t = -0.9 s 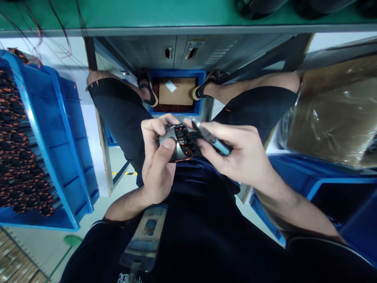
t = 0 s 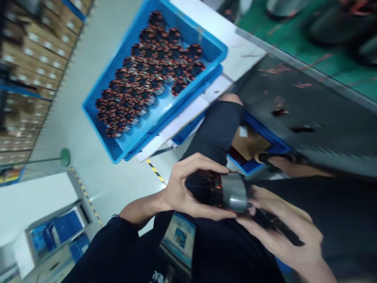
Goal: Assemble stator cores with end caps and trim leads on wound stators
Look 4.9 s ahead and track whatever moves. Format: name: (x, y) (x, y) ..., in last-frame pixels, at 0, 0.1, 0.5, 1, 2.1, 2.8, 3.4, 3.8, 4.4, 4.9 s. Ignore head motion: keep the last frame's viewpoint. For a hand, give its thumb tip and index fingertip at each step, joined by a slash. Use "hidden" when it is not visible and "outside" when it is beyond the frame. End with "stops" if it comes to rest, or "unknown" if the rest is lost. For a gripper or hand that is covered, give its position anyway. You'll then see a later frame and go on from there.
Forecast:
blue-handled wire cutters: (276, 223) (255, 210) (238, 187) (233, 191) (251, 202) hidden hidden (337, 249) (339, 253) (275, 165)
copper-wound stator: (230, 193) (174, 167) (131, 113) (164, 97) hidden hidden hidden hidden hidden hidden
copper-wound stator: (286, 6) (286, 6) (286, 6) (286, 6) outside (326, 219) (345, 209) (315, 182) (321, 197) (261, 148)
left hand: (238, 224)/(226, 172) (185, 184)/(170, 151) (139, 118)/(135, 101) (161, 100)/(167, 90) outside (372, 270)/outside outside/(350, 208) (333, 203)/(342, 187) (358, 226)/(320, 207) (276, 149)/(265, 146)
right hand: (234, 205)/(237, 203) (230, 199)/(224, 189) (213, 182)/(212, 178) (211, 187)/(210, 182) (240, 196)/(234, 186) outside outside (323, 246)/(320, 232) (320, 236)/(311, 231) (273, 157)/(266, 173)

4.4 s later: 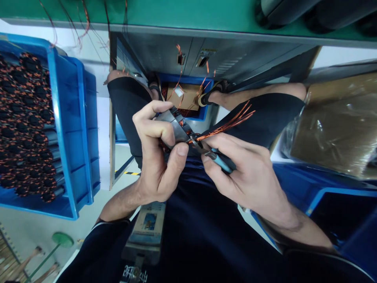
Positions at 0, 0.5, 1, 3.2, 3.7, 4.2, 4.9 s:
blue-handled wire cutters: (212, 156) (184, 113) (178, 105) (217, 145) (217, 144) (219, 141) (213, 132)
copper-wound stator: (176, 130) (167, 108) (165, 104) hidden hidden hidden (189, 135)
left hand: (178, 142)/(171, 141) (171, 103)/(169, 104) (168, 95)/(164, 100) unknown
right hand: (201, 153)/(195, 155) (177, 109)/(185, 123) (173, 101)/(178, 111) (211, 142)/(193, 122) (209, 143)/(196, 131) (215, 137)/(195, 112) (206, 136)/(189, 120)

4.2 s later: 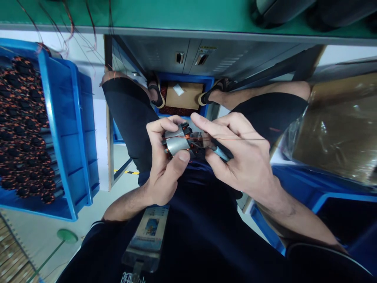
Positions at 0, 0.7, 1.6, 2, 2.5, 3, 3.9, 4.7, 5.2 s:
blue-handled wire cutters: (213, 147) (208, 137) (148, 163) (179, 136) (164, 146) (176, 149) (258, 113) (207, 110) (188, 151)
copper-wound stator: hidden (181, 143) (79, 165) (53, 149) (41, 146) hidden hidden hidden hidden
copper-wound stator: outside outside outside outside outside outside (155, 133) (154, 129) (153, 130)
right hand: (209, 142)/(188, 118) (201, 141)/(183, 125) (134, 169)/(119, 159) (160, 147)/(172, 144) (150, 154)/(152, 143) (167, 151)/(169, 153) (146, 128)/(159, 132) (178, 129)/(178, 127) (186, 152)/(168, 143)

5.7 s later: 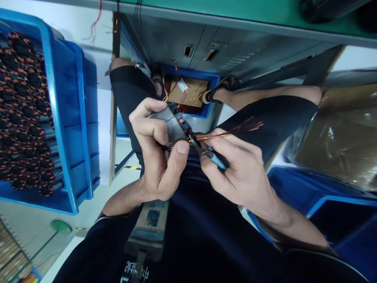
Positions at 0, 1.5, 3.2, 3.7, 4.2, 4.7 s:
blue-handled wire cutters: (208, 153) (230, 137) (225, 147) (221, 148) (219, 134) (224, 149)
copper-wound stator: (174, 128) (194, 133) (192, 141) (197, 149) (191, 140) (192, 138)
left hand: (187, 142)/(168, 141) (197, 135)/(206, 109) (204, 157)/(202, 123) (203, 131)/(191, 135) (187, 115)/(190, 125) (204, 139)/(199, 124)
right hand: (200, 151)/(191, 152) (201, 151)/(203, 146) (219, 142)/(201, 119) (217, 144)/(199, 123) (213, 136)/(196, 116) (223, 146)/(201, 123)

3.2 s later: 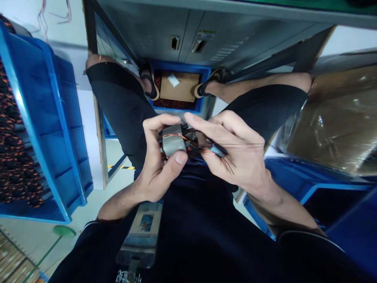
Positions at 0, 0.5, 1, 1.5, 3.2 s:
blue-handled wire cutters: (209, 145) (207, 146) (205, 131) (209, 148) (167, 152)
copper-wound stator: (176, 141) (183, 150) (177, 140) (177, 139) (38, 149)
left hand: (185, 159)/(181, 123) (182, 132)/(173, 136) (166, 114)/(172, 124) (182, 141)/(180, 123) (46, 146)/(37, 136)
right hand: (204, 140)/(181, 118) (203, 143)/(181, 122) (200, 134)/(180, 114) (209, 144)/(182, 122) (161, 153)/(155, 145)

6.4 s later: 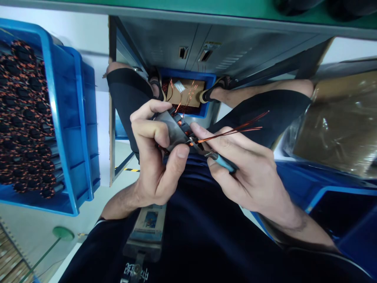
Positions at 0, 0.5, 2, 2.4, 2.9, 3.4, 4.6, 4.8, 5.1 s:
blue-handled wire cutters: (213, 156) (194, 115) (225, 143) (228, 136) (279, 98) (226, 149) (224, 142) (223, 144) (218, 132)
copper-wound stator: (176, 132) (174, 107) (179, 127) (182, 129) (184, 129) (186, 133) (196, 144) (196, 143) (192, 140)
left hand: (184, 144)/(168, 142) (179, 102)/(173, 104) (190, 132)/(189, 104) (196, 135)/(192, 108) (199, 133)/(194, 110) (200, 139)/(198, 112) (199, 127)/(198, 130) (202, 123)/(196, 128) (196, 118)/(191, 126)
right hand: (209, 157)/(184, 124) (183, 113)/(184, 121) (217, 142)/(198, 124) (215, 137)/(201, 128) (251, 106)/(235, 116) (222, 145)/(198, 125) (219, 142)/(200, 124) (217, 141)/(201, 120) (214, 134)/(197, 120)

